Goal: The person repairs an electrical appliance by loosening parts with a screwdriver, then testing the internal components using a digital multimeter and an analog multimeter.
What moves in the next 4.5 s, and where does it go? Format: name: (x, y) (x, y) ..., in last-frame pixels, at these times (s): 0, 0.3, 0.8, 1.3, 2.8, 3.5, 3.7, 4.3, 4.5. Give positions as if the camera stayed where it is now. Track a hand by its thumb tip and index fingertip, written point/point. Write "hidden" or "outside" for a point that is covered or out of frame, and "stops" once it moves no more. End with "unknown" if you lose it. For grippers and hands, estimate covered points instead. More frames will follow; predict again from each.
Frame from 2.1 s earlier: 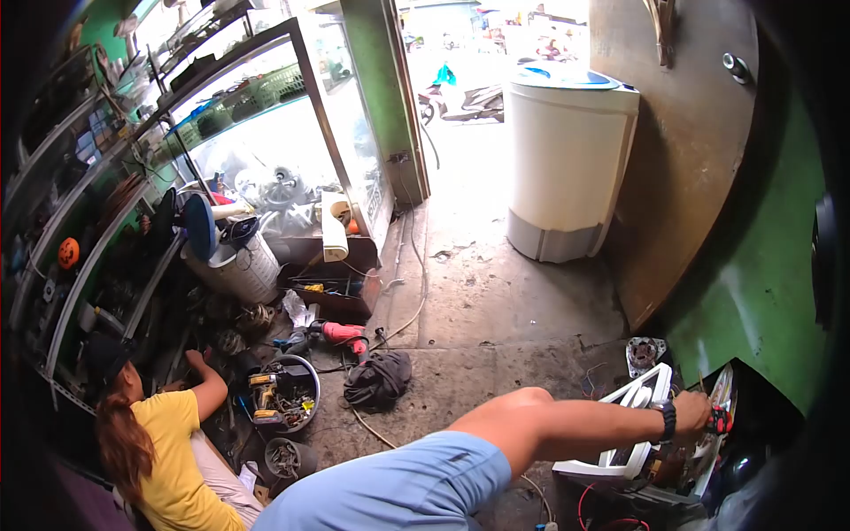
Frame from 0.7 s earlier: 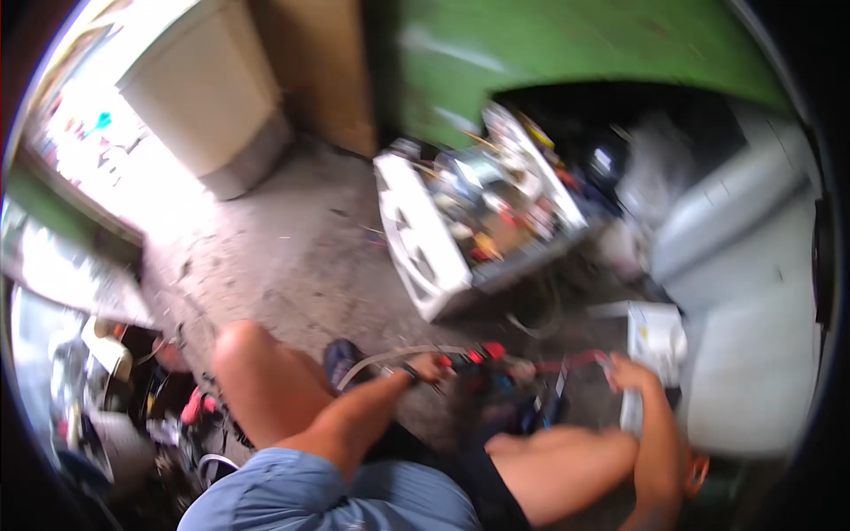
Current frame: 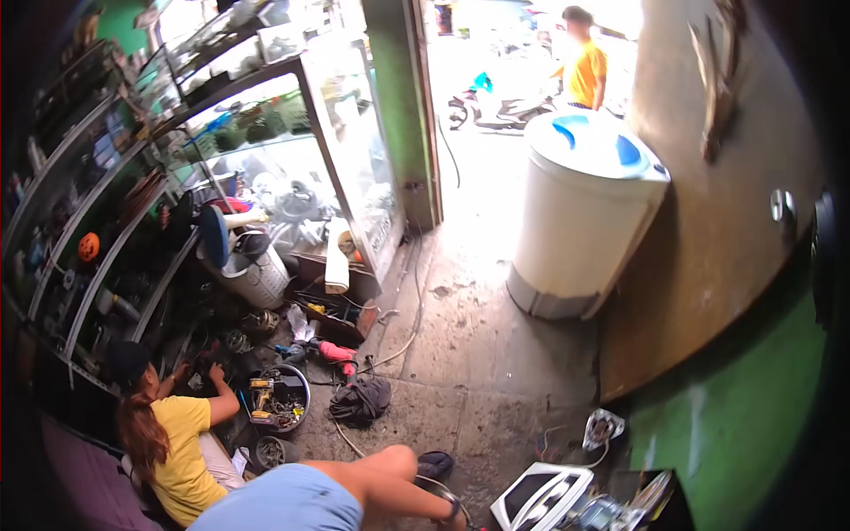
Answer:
analog multimeter in orange box: hidden hidden hidden hidden hidden (253, 105) (245, 123) (417, 369) (475, 487)
red test probe with lead: hidden hidden hidden hidden hidden hidden hidden (394, 313) (461, 440)

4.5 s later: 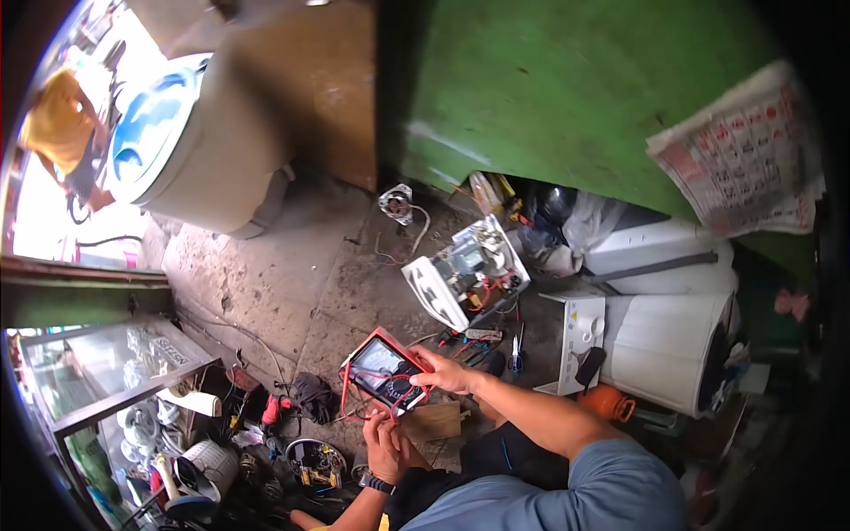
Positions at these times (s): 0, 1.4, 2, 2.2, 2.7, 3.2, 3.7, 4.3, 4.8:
analog multimeter in orange box: (388, 372) (450, 282) stops
red test probe with lead: (345, 386) (453, 352) (504, 369) (505, 362) (490, 378) (513, 366) (512, 349) (538, 317) (520, 317)
black test probe with lead: hidden (453, 354) (510, 366) (513, 360) (500, 365) (512, 362) (517, 349) (534, 319) (534, 316)
left hand: (404, 432)/(399, 425) (429, 266)/(418, 258) (485, 373)/(492, 366) (500, 402)/(508, 385) (501, 357)/(507, 358) (521, 350)/(527, 352) (511, 355)/(511, 347) (473, 304)/(476, 298) (510, 315)/(519, 309)
right hand: (410, 380)/(401, 355) (447, 359)/(449, 353) (513, 370)/(514, 359) (518, 367)/(517, 354) (485, 395)/(485, 368) (495, 372)/(511, 354) (518, 345)/(517, 344) (541, 333)/(547, 323) (534, 319)/(540, 313)

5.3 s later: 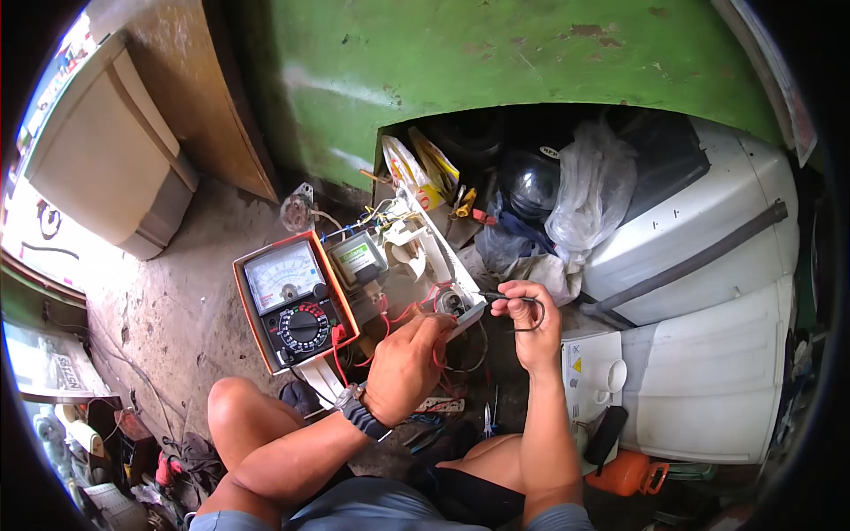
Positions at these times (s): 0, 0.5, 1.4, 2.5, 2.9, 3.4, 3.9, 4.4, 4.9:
red test probe with lead: (436, 339) (433, 326) (427, 317) (436, 315) (438, 314) (435, 320) (435, 315) (443, 314) (445, 312)
black test probe with lead: (497, 296) (484, 295) (473, 296) (473, 297) (472, 296) (485, 300) (480, 302) (477, 302) (468, 303)
left hand: (440, 338)/(448, 323) (444, 333)/(449, 317) (441, 337)/(445, 313) (443, 331)/(446, 313) (442, 329)/(446, 312) (439, 317)/(445, 304) (438, 312)/(445, 300) (439, 314)/(446, 302) (439, 320)/(443, 303)
right hand: (513, 300)/(511, 295) (496, 296)/(493, 289) (488, 295)/(488, 289) (477, 294)/(480, 292) (472, 297)/(478, 290) (487, 299)/(491, 292) (480, 299)/(486, 294) (479, 298)/(484, 294) (466, 297)/(476, 293)

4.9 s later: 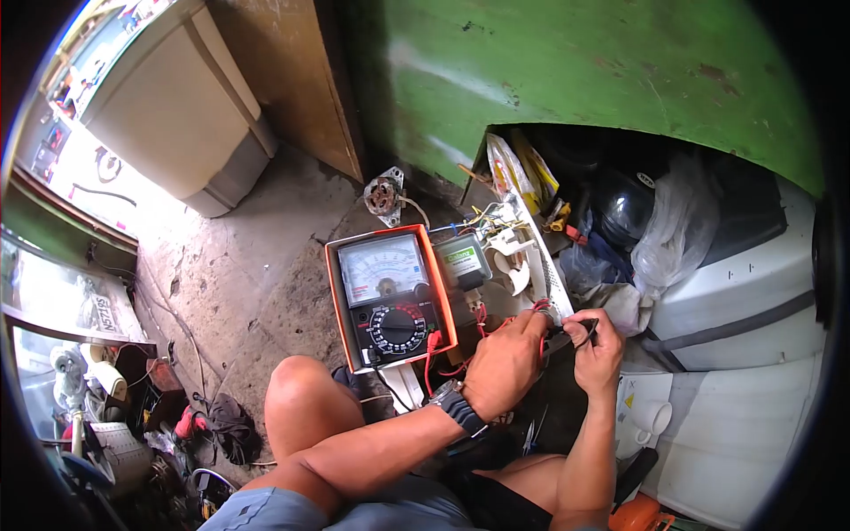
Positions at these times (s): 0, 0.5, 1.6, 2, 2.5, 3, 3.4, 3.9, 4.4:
black test probe with lead: (566, 328) (576, 326) (572, 319) (566, 320) (588, 320) (580, 325) (593, 310) (474, 246) (464, 249)
right hand: (566, 321)/(574, 319) (585, 316)/(586, 315) (574, 315)/(577, 312) (565, 315)/(574, 312) (598, 312)/(596, 311) (583, 317)/(587, 317) (604, 298)/(595, 294) (464, 240)/(464, 265) (457, 236)/(459, 269)

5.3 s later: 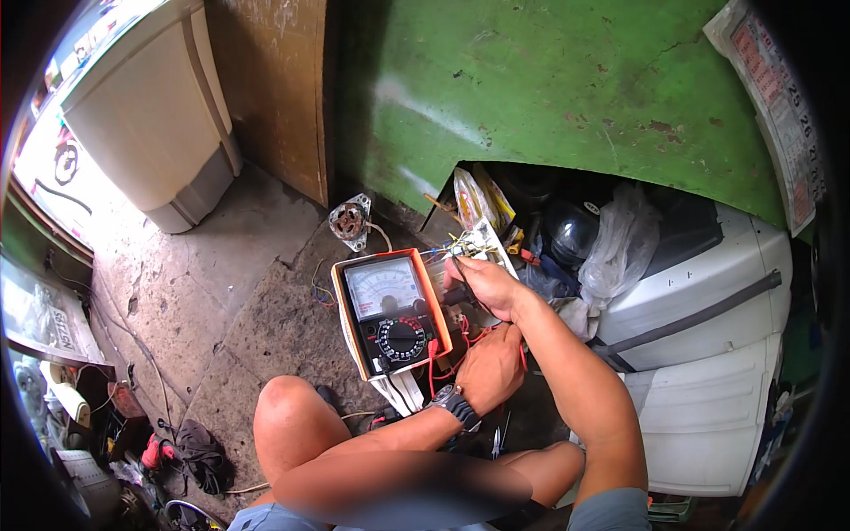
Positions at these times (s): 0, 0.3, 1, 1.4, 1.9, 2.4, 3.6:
red test probe with lead: (521, 345) (520, 347) (521, 349) (512, 347) (507, 335) (506, 330) (513, 334)
black test probe with lead: (454, 265) (451, 267) (453, 267) (592, 294) (551, 333) (549, 332) (540, 330)
left hand: (516, 352)/(514, 338) (516, 352)/(515, 337) (518, 352)/(517, 338) (520, 348)/(521, 340) (514, 335)/(518, 325) stops
right hand: (446, 259)/(444, 285) (444, 261)/(444, 285) (447, 265)/(443, 284) (601, 287)/(576, 284) (553, 334)/(552, 330) (546, 331)/(552, 327) (535, 330)/(543, 325)

